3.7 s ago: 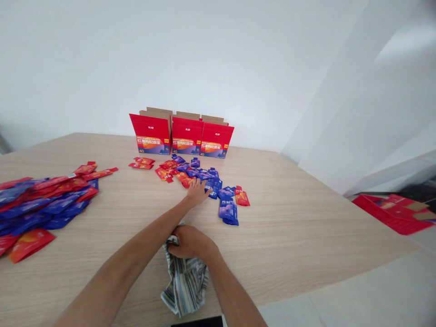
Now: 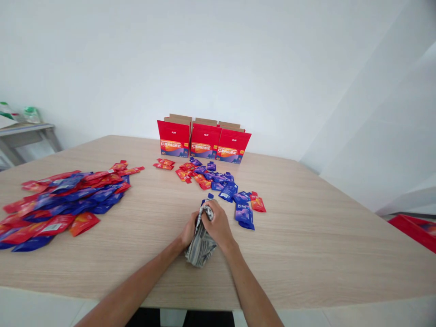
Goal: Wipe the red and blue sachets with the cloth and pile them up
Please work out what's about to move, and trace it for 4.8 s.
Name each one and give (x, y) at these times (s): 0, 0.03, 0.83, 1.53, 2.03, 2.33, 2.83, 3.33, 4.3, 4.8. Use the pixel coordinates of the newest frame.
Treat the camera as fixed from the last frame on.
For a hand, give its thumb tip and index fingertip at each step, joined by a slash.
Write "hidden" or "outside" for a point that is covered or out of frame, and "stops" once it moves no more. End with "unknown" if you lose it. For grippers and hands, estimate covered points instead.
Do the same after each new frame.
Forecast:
grey striped cloth: (200, 244) (201, 243) (198, 247) (200, 246) (199, 237) (200, 260) (199, 247) (198, 249) (195, 250) (200, 240)
blue sachet: (205, 206) (206, 206) (194, 205) (203, 203) (206, 206) (197, 202) (201, 204) (164, 201) (113, 205) (113, 205)
left hand: (202, 211)/(205, 212) (203, 211)/(207, 213) (196, 202)/(195, 199) (199, 205)/(203, 208) (204, 209)/(207, 211) (193, 200)/(197, 204) (201, 206)/(203, 203) (163, 204)/(172, 196) (180, 204)/(188, 195) (205, 222)/(204, 216)
right hand: (204, 212)/(201, 211) (205, 210)/(203, 209) (203, 214)/(201, 213) (202, 214)/(199, 214) (207, 207)/(206, 207) (194, 225)/(190, 222) (201, 214)/(199, 214) (198, 217)/(195, 216) (198, 223)/(195, 221) (206, 220)/(203, 217)

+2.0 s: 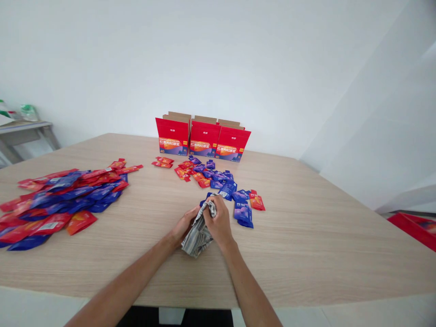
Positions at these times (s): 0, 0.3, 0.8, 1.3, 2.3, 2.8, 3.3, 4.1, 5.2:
grey striped cloth: (197, 236) (198, 259) (197, 246) (196, 248) (193, 249) (198, 239) (198, 241) (199, 246) (200, 236)
blue sachet: (204, 204) (195, 201) (199, 202) (162, 199) (110, 204) stops
blue sachet: (227, 191) (227, 191) (227, 191) (227, 191) (227, 191) (228, 191) (217, 197) (199, 208) (199, 211)
left hand: (202, 207)/(206, 209) (191, 198)/(196, 202) (199, 204)/(202, 202) (162, 202)/(171, 195) (178, 202)/(186, 194) (203, 221)/(203, 214) unknown
right hand: (206, 206)/(204, 205) (192, 223)/(188, 221) (199, 213)/(197, 212) (197, 216)/(194, 215) (196, 221)/(193, 220) (204, 218)/(201, 216) (202, 212)/(199, 211) (203, 214)/(200, 212) (207, 206)/(206, 207)

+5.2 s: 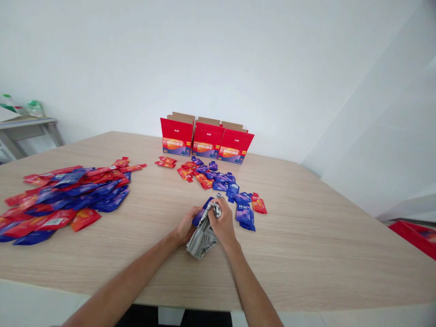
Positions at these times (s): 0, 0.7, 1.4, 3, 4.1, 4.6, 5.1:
grey striped cloth: (203, 236) (200, 244) (201, 241) (203, 264) (204, 273) (204, 270) (203, 267)
blue sachet: (202, 212) (192, 201) (207, 204) (119, 167) hidden hidden hidden
blue sachet: (245, 214) (245, 214) (245, 214) (245, 214) (247, 215) (236, 212) (221, 208)
left hand: (204, 208)/(208, 212) (191, 196)/(195, 195) (205, 206)/(210, 206) (132, 167)/(125, 164) (254, 224)/(248, 210) (238, 225)/(237, 209) unknown
right hand: (210, 207)/(209, 207) (205, 213)/(202, 213) (206, 209)/(205, 208) (194, 230)/(190, 228) (195, 238)/(188, 231) unknown

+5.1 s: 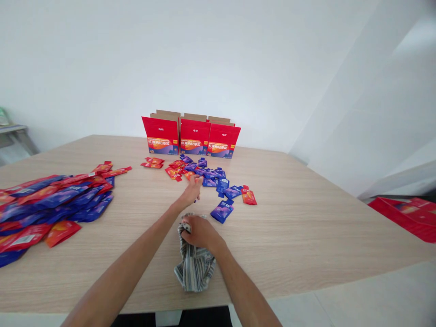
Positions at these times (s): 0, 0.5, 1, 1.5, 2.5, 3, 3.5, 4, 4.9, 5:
grey striped cloth: (195, 266) (186, 251) (190, 257) (190, 245) (189, 244) (192, 253) (195, 259) (190, 245) (190, 249) (191, 252)
blue sachet: (209, 205) (188, 201) (186, 201) (193, 205) (191, 204) (185, 202) (186, 202) (191, 206) (184, 204) (186, 204)
right hand: (184, 230)/(182, 227) (187, 216)/(183, 215) (187, 220)/(184, 219) (194, 211)/(191, 210) (192, 212)/(189, 212) (188, 221)/(183, 220) (188, 224)/(184, 224) (194, 212)/(191, 212) (191, 217)/(187, 217) (191, 217)/(187, 217)

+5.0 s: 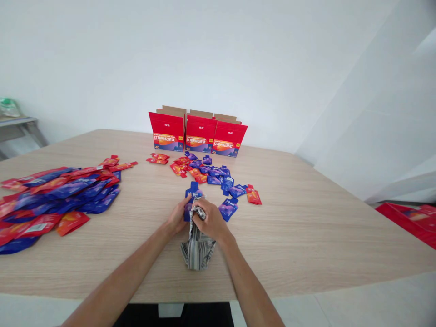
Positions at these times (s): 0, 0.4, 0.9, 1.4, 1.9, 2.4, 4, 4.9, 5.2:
grey striped cloth: (197, 247) (198, 237) (198, 233) (197, 250) (199, 259) (198, 257) (198, 269) (198, 268) (190, 246)
blue sachet: (193, 200) (201, 201) (204, 203) (196, 198) (183, 192) (89, 171) (118, 172) stops
blue sachet: (228, 210) (228, 210) (228, 210) (228, 210) (228, 210) (228, 210) (229, 205) (199, 194) (187, 199)
left hand: (193, 195)/(198, 200) (200, 199)/(208, 202) (202, 201)/(210, 203) (192, 193)/(202, 197) (181, 181)/(188, 186) (109, 167)/(94, 169) (227, 215)/(227, 199) (205, 196)/(196, 188) (189, 190)/(195, 194)
right hand: (196, 213)/(193, 213) (202, 206)/(199, 206) (204, 202)/(202, 202) (193, 216)/(190, 215) (189, 226)/(184, 225) (189, 224)/(183, 222) (184, 236)/(177, 229) (184, 235)/(181, 232) (193, 212)/(189, 211)

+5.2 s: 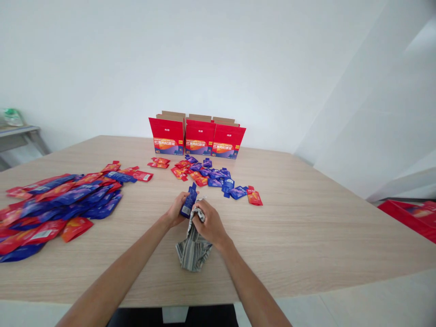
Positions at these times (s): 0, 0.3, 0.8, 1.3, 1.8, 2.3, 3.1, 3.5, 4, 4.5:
grey striped cloth: (193, 248) (194, 243) (196, 259) (197, 258) (195, 240) (192, 248) (192, 241) (194, 255) (196, 254) (196, 242)
blue sachet: (189, 202) (199, 202) (190, 200) (191, 203) (200, 206) (197, 205) (187, 205) (191, 201) (195, 201) (200, 204)
left hand: (191, 193)/(197, 197) (198, 206)/(201, 212) (191, 204)/(198, 204) (190, 203)/(198, 201) (200, 208)/(204, 211) (195, 204)/(202, 205) (187, 199)/(191, 200) (192, 198)/(192, 199) (192, 199)/(200, 201) (196, 202)/(203, 200)
right hand: (195, 214)/(191, 214) (198, 211)/(195, 209) (191, 224)/(187, 222) (193, 221)/(189, 220) (201, 208)/(200, 207) (195, 215)/(192, 213) (197, 213)/(195, 212) (191, 222)/(187, 220) (193, 220)/(190, 218) (199, 210)/(196, 210)

